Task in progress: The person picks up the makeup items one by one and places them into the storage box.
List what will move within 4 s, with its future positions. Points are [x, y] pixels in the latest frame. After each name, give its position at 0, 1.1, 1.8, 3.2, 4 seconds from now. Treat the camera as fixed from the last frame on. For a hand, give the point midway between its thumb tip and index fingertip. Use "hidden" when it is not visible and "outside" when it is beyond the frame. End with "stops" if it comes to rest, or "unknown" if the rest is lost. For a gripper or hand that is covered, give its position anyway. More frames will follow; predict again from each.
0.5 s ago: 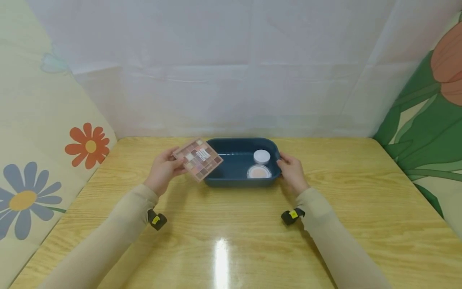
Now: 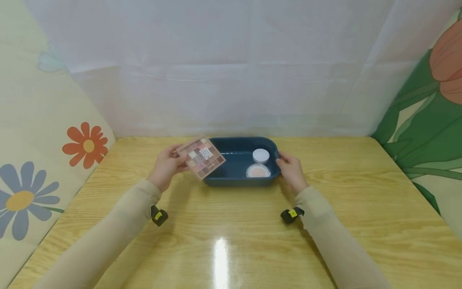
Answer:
eyeshadow palette: [201, 158] [211, 155] [219, 155] [225, 160] [230, 163]
left hand: [184, 151] [196, 143] [208, 141] [216, 147] [223, 151]

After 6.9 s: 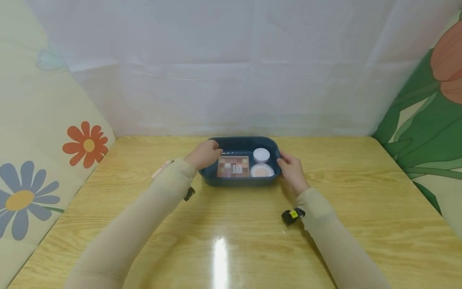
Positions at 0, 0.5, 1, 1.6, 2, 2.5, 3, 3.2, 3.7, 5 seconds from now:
left hand: [221, 149] [214, 148] [211, 149] [205, 154] [202, 158] [193, 160] [186, 162] [183, 162] [177, 164] [168, 166]

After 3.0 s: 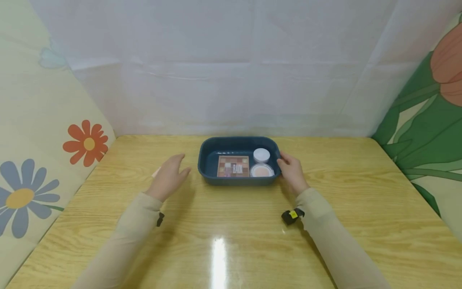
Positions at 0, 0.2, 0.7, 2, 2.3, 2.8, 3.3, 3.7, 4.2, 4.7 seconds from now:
left hand: [186, 161] [183, 162] [177, 163] [168, 166] [165, 167] stops

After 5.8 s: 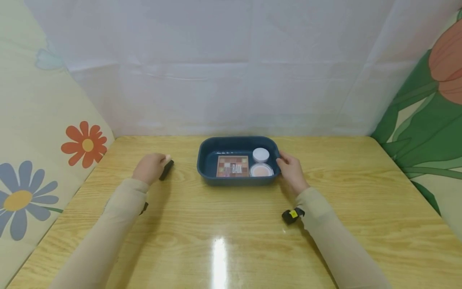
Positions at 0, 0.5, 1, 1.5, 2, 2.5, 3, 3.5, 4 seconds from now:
beige concealer tube: [164, 161] [167, 161] [171, 161] [174, 161] [178, 161] [182, 160] [187, 158] [191, 157] [196, 156]
left hand: [167, 161] [170, 161] [175, 161] [177, 162] [179, 161] [183, 161] [187, 161] [191, 160] [196, 160]

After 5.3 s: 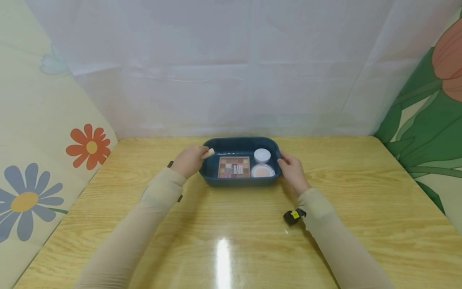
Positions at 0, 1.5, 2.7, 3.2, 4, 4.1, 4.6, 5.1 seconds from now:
beige concealer tube: [205, 155] [219, 150] [229, 149] [233, 151] [236, 150] [237, 149] [239, 150] [241, 148]
left hand: [207, 157] [222, 151] [231, 150] [236, 151] [238, 152] [239, 151] [241, 152] [242, 149]

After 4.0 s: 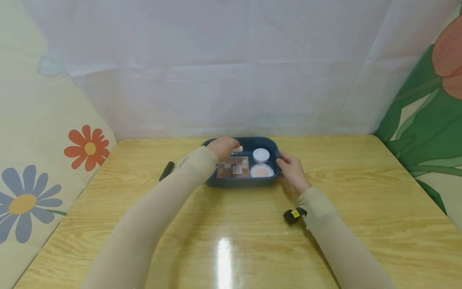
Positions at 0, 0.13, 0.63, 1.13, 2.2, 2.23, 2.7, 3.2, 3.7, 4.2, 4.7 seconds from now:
beige concealer tube: [235, 150] [236, 149] [238, 150] [240, 148] [244, 153] [245, 153] [247, 155] [243, 153] stops
left hand: [237, 152] [238, 151] [240, 151] [241, 149] [250, 159] [250, 158] [248, 157] [251, 146] [246, 145] [241, 150] [235, 153]

